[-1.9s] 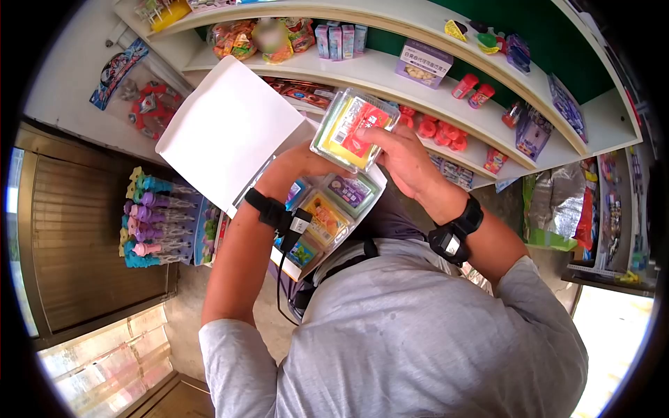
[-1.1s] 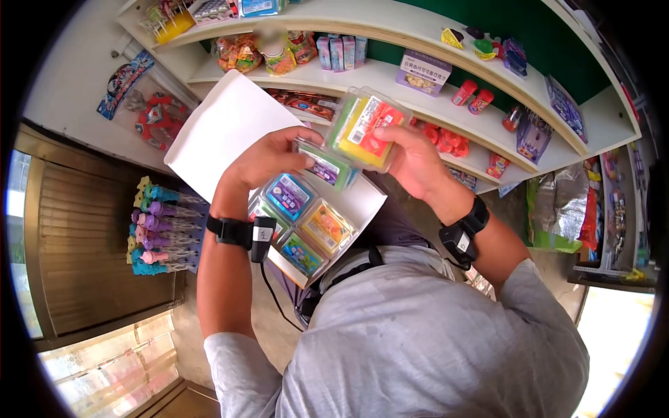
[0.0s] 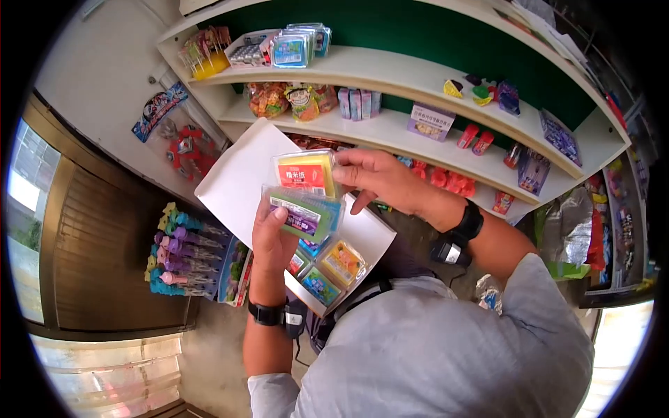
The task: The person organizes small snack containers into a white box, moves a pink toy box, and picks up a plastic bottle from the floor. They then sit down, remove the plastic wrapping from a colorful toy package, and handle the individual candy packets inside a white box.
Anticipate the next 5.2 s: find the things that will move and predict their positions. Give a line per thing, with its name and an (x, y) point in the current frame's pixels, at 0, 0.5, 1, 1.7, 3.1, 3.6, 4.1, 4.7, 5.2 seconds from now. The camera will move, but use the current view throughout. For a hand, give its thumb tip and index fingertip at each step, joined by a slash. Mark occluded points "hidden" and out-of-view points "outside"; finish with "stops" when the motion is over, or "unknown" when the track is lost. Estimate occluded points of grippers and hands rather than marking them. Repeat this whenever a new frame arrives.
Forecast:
yellow snack container with red label: (305, 176) (281, 187) (297, 190) (298, 37) (288, 49) (279, 52) (284, 49) (288, 51) (289, 49)
green snack container with orange label: (337, 170) (326, 163) (305, 171) (303, 25) (287, 36) (279, 42) (282, 38) hidden hidden
green snack container with purple label: (298, 217) (278, 222) (299, 223) (277, 242) (262, 241) (265, 236) (268, 235) (231, 197) (231, 112)
blue snack container with purple label: (331, 212) (310, 222) hidden hidden hidden hidden hidden (252, 183) (251, 94)
left hand: (282, 209)/(291, 186) (265, 215)/(270, 192) (289, 215)/(285, 196) (265, 240)/(264, 230) (251, 237)/(250, 231) (251, 233)/(254, 225) (257, 231)/(257, 225) (213, 194)/(220, 185) (213, 111)/(219, 106)
right hand: (333, 172)/(321, 165) (347, 155)/(342, 156) (326, 162)/(314, 165) (305, 44)/(312, 25) (298, 52)/(296, 25) (292, 55)/(291, 30) (293, 48)/(289, 24) (303, 49)/(290, 32) (308, 46)/(295, 30)

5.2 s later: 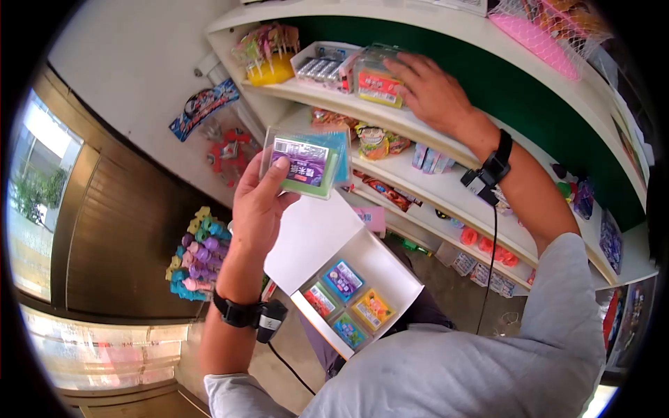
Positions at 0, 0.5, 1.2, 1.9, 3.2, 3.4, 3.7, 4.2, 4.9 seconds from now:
yellow snack container with red label: (379, 86) (396, 64) (407, 66) hidden (374, 60) (375, 61) (378, 62) (386, 62) (386, 62)
green snack container with purple label: (301, 165) (352, 121) (375, 123) (382, 110) (318, 85) (317, 86) (306, 92) (377, 124) (323, 105)
blue snack container with purple label: (329, 146) (379, 104) (375, 94) (369, 81) hidden hidden hidden (380, 96) (383, 80)
left hand: (276, 161)/(284, 151) (337, 116)/(334, 109) (365, 131)/(375, 110) (374, 127)/(384, 109) (319, 82)/(307, 83) (316, 84)/(305, 83) (302, 95)/(288, 95) (371, 130)/(363, 103) (303, 111)/(304, 102)
right hand: (403, 88)/(390, 62) (400, 90)/(394, 65) (403, 96)/(399, 85) (399, 70)/(400, 98) (391, 89)/(400, 99) (393, 90)/(401, 99) (394, 91)/(404, 100) (397, 77)/(395, 98) (398, 80)/(405, 79)

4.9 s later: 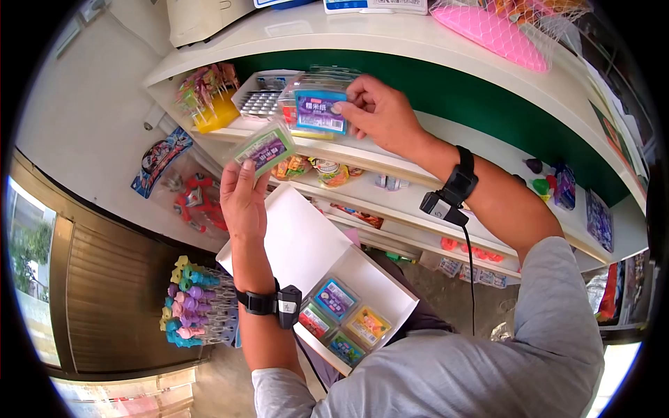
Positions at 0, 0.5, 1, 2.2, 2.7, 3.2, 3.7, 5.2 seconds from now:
green snack container with purple label: (263, 152) (303, 131) (313, 125) (324, 130) (329, 130) (329, 127) (330, 129) (314, 129)
left hand: (244, 162)/(244, 151) (283, 142)/(278, 132) (302, 133)/(269, 110) (317, 142)/(306, 109) (316, 146)/(311, 103) (317, 146)/(312, 104) (318, 147)/(313, 104) (311, 140)/(281, 107)
right hand: (336, 108)/(345, 105) (335, 116)/(342, 114) (333, 126)/(329, 97) (342, 116)/(334, 108) (345, 113)/(336, 101) (349, 107)/(343, 86) (352, 102)/(349, 80) (333, 140)/(354, 113)

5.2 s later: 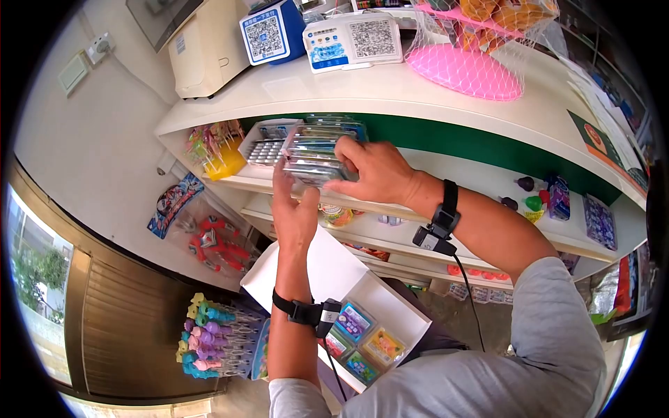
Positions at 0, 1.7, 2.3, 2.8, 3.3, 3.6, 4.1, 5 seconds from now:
yellow snack container with red label: hidden hidden (336, 174) (335, 172) (330, 171) (327, 171) (313, 173) (362, 215)
green snack container with purple label: (314, 178) (298, 189) (306, 179) (303, 177) (310, 175) (288, 181) (229, 236) (236, 355)
blue snack container with purple label: (315, 167) hidden (309, 164) (307, 165) (312, 165) (291, 169) (233, 227) (238, 347)
left hand: (312, 187)/(283, 157) (310, 198)/(280, 170) (315, 193)/(286, 161) (317, 188)/(281, 157) (342, 179)/(281, 152) (318, 181)/(253, 159) (257, 239)/(203, 220) (243, 353)/(212, 338)
right hand: (331, 188)/(348, 161) (328, 184)/(311, 151) (337, 171)/(315, 146) (337, 170)/(322, 140) (342, 172)/(322, 136) (335, 175)/(322, 135) (322, 177)/(317, 142) (316, 186)/(307, 153)

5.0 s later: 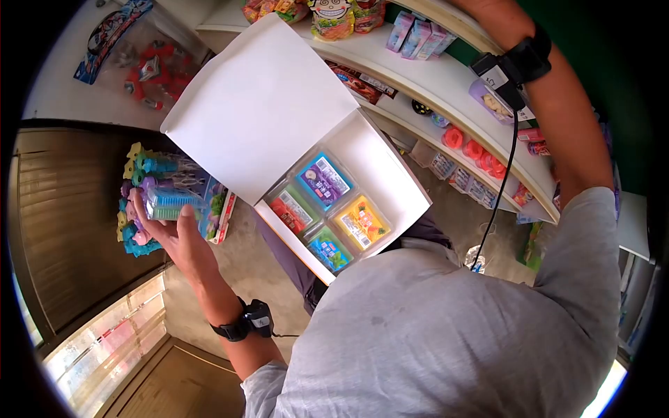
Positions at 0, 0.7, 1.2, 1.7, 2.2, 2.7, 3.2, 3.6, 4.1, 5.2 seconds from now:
yellow snack container with red label: (418, 0) outside outside outside outside (390, 162) (390, 162) (390, 162) (390, 162) hidden
green snack container with orange label: hidden outside hidden hidden hidden outside outside outside outside (332, 171)
green snack container with purple label: (172, 212) (185, 243) (189, 256) (190, 251) (189, 252) (195, 251) (220, 232) (208, 213) (187, 256) hidden
blue snack container with purple label: (175, 200) (188, 232) (192, 246) (193, 241) (191, 242) (197, 242) (225, 216) (215, 200) (191, 244) hidden
left hand: (181, 208)/(139, 191) (197, 239)/(159, 226) (199, 253)/(165, 242) (202, 250)/(168, 236) (201, 251)/(167, 234) (208, 249)/(170, 234) (237, 228)/(193, 197) (232, 209)/(175, 185) (200, 242)/(162, 238) unknown
right hand: outside outside outside outside outside outside (406, 149)/(408, 150) (406, 184)/(412, 188) (387, 173)/(390, 174) (342, 180)/(340, 176)

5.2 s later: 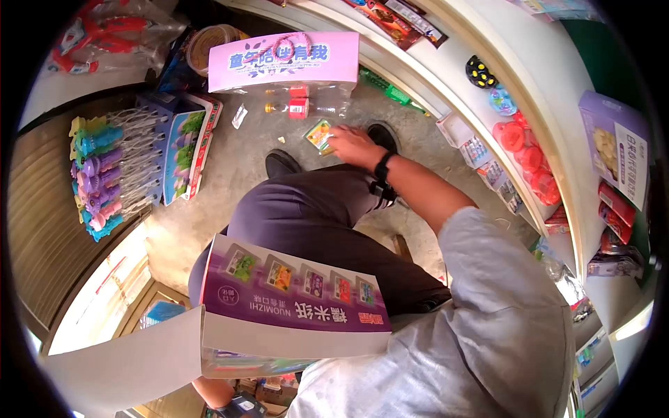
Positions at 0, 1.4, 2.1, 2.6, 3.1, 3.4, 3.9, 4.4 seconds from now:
white cardboard snack box with open lid: (272, 313) (272, 313) (272, 313) (272, 313) (272, 313) (272, 313) (297, 352) (296, 352)
yellow snack container with red label: hidden outside outside outside (370, 389) (375, 373) (397, 386) hidden
green snack container with orange label: (322, 136) outside outside outside hidden hidden hidden hidden
green snack container with purple label: hidden outside outside outside outside outside outside (387, 401)
blue snack container with purple label: hidden outside outside outside outside outside outside (405, 398)
right hand: (335, 151)/(332, 144) outside (356, 405)/(345, 410) outside (381, 393)/(388, 389) (392, 378)/(394, 373) (424, 389)/(428, 372) (423, 388)/(425, 367)

